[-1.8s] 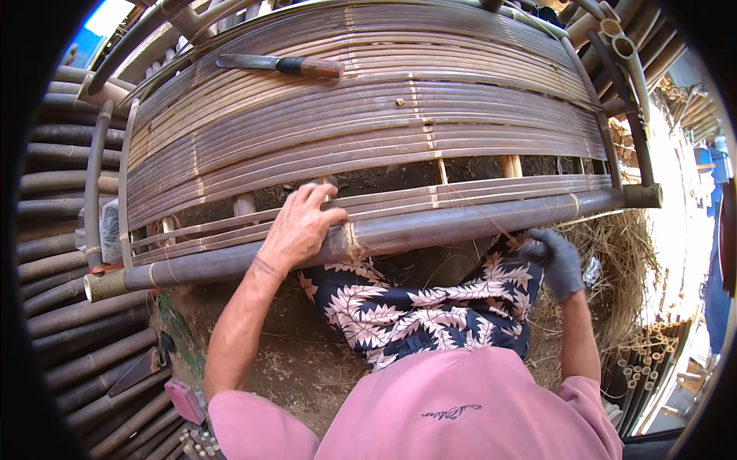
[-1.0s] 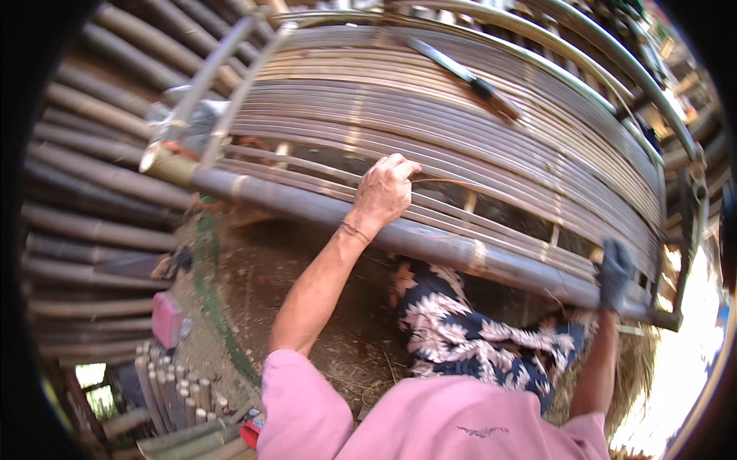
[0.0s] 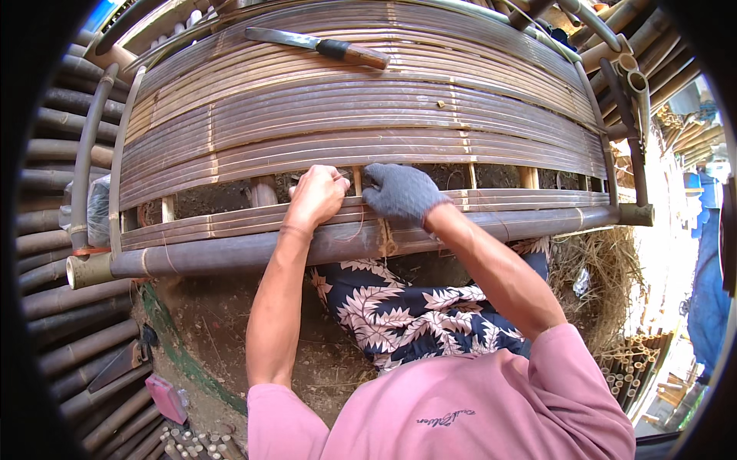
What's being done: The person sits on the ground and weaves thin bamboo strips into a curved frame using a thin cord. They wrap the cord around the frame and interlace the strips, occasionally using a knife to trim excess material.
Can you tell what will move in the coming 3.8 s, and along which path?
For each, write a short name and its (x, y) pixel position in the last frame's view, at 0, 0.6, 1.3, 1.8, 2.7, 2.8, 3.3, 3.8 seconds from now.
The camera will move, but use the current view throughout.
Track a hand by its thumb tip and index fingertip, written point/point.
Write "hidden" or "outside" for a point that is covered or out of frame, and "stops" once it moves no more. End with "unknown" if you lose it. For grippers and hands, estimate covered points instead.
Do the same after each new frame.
thin orange cord: (360, 216) (493, 275) (397, 260) (443, 231) (511, 222) (514, 225) (385, 235) (404, 283)
left hand: (345, 184)/(337, 186) (407, 205)/(397, 181) (458, 326)/(455, 312) (142, 231)/(129, 226) (376, 213)/(382, 195) (384, 218)/(385, 208) (440, 313)/(434, 309) (464, 385)/(465, 378)
right hand: (364, 191)/(371, 181) (608, 363)/(602, 349) (614, 308)/(628, 298) (479, 220)/(482, 190) (568, 233)/(561, 227) (616, 266)/(612, 258) (535, 233)/(552, 208) (401, 206)/(403, 202)

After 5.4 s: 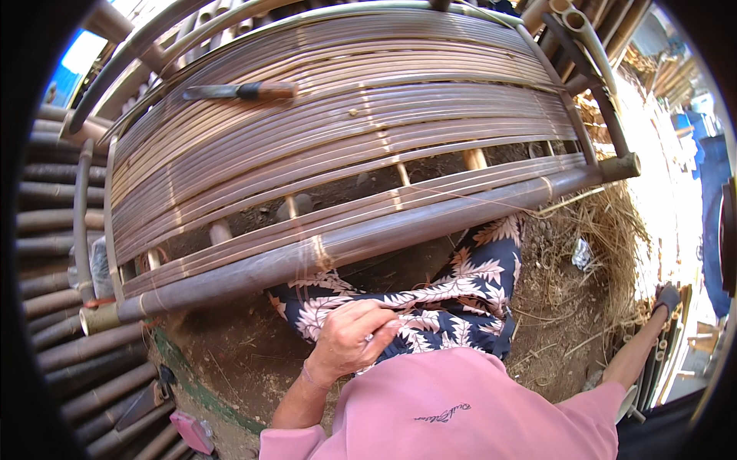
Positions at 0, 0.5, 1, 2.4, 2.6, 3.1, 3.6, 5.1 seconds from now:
thin orange cord: (305, 262) (385, 298) (298, 202) (335, 243) (302, 245) (333, 218) (307, 203) hidden
left hand: (400, 326)/(396, 323) (500, 420)/(499, 404) (285, 218)/(288, 232) (286, 217)/(282, 232) (287, 213)/(284, 225) (290, 227)/(291, 223) (290, 222)/(293, 225) (411, 201)/(408, 197)
right hand: (675, 273)/(673, 274) (301, 240)/(310, 237) (308, 188)/(327, 198) (340, 259)/(351, 273) (315, 264)/(333, 272) (376, 214)/(394, 209) (315, 198)/(329, 199) (565, 268)/(573, 262)

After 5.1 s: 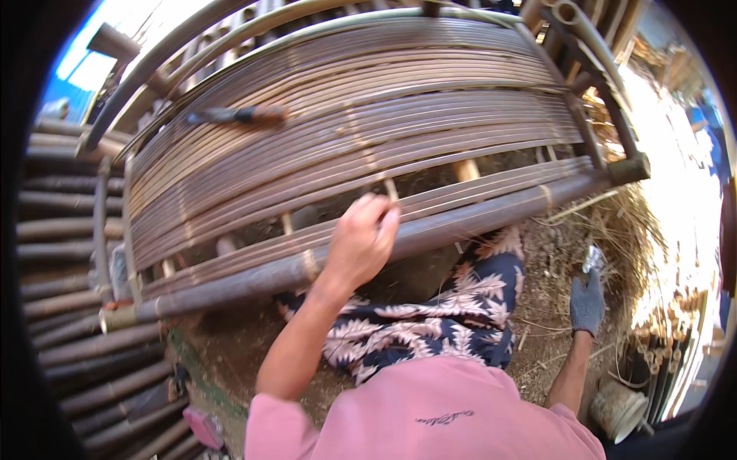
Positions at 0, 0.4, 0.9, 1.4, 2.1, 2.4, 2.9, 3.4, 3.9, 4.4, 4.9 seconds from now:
thin orange cord: (405, 210) (396, 216) (387, 187) (395, 234) (436, 224) (431, 243) hidden hidden hidden hidden hidden
thin orange cord: hidden hidden hidden hidden hidden hidden hidden hidden hidden (177, 272) (189, 280)
left hand: (392, 219)/(391, 214) (382, 200)/(381, 207) (383, 208)/(384, 220) (387, 207)/(386, 220) (383, 201)/(364, 208) (416, 206)/(399, 188) (536, 210)/(528, 164) (533, 206)/(529, 167) (543, 206)/(533, 162) (191, 268)/(177, 274) (162, 268)/(172, 264)
right hand: (569, 282)/(579, 275) (406, 216)/(419, 211) (403, 165)/(398, 173) (394, 252)/(408, 260) (507, 226)/(494, 229) (584, 210)/(586, 208) (602, 184)/(591, 187) (549, 197)/(548, 203) (572, 195)/(567, 205) (607, 236)/(621, 227) (197, 309)/(198, 277)

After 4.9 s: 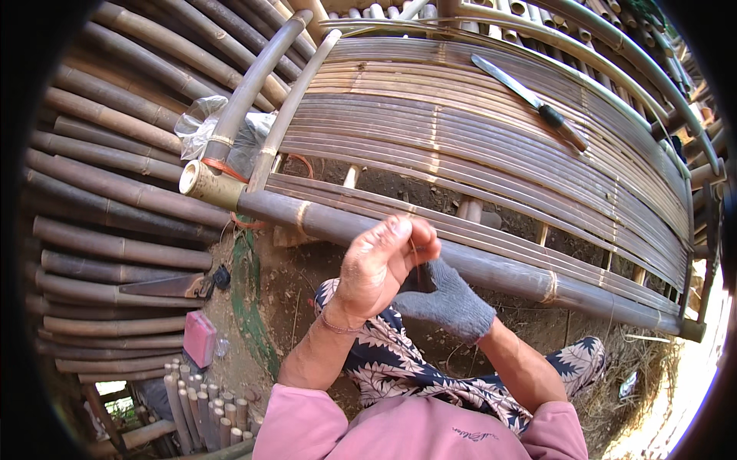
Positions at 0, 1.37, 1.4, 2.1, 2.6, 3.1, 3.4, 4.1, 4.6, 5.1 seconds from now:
thin orange cord: (416, 255) (374, 248) (381, 260) (315, 189) (347, 230) (348, 211) (371, 241) (429, 196) (452, 205) (443, 130)
left hand: (380, 214)/(407, 219) (347, 241)/(347, 239) (352, 255)/(351, 251) (295, 191)/(306, 186) (338, 194)/(338, 199) (331, 196)/(337, 186) (360, 201)/(370, 175) (366, 185)/(355, 185) (314, 182)/(309, 180) (321, 160)/(331, 153)
right hand: (403, 297)/(410, 251) (373, 258)/(376, 269) (410, 275)/(400, 287) (334, 150)/(343, 155) (361, 224)/(381, 239) (342, 240)/(352, 253) (394, 267)/(395, 269) (503, 211)/(505, 222) (537, 210)/(527, 217) (658, 149)/(659, 130)

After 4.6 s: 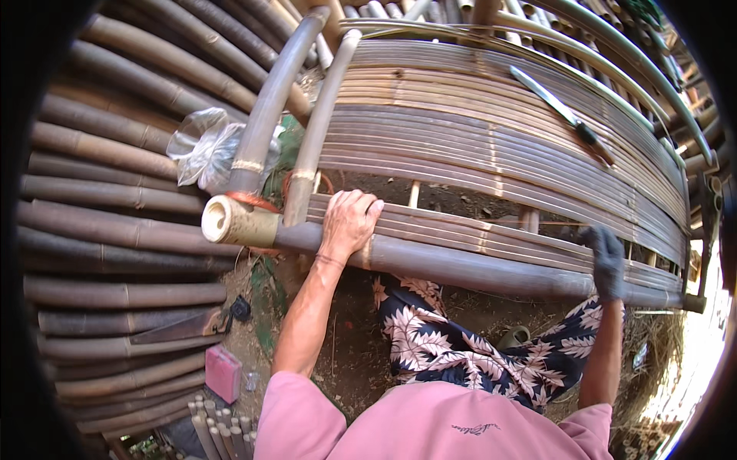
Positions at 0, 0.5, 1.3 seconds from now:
thin orange cord: (524, 223) (549, 173) (410, 180)
left hand: (381, 205)/(371, 202) (406, 186)/(412, 177) (409, 198)/(401, 200)
right hand: (595, 228)/(585, 232) (684, 194)/(685, 180) (421, 212)/(426, 199)

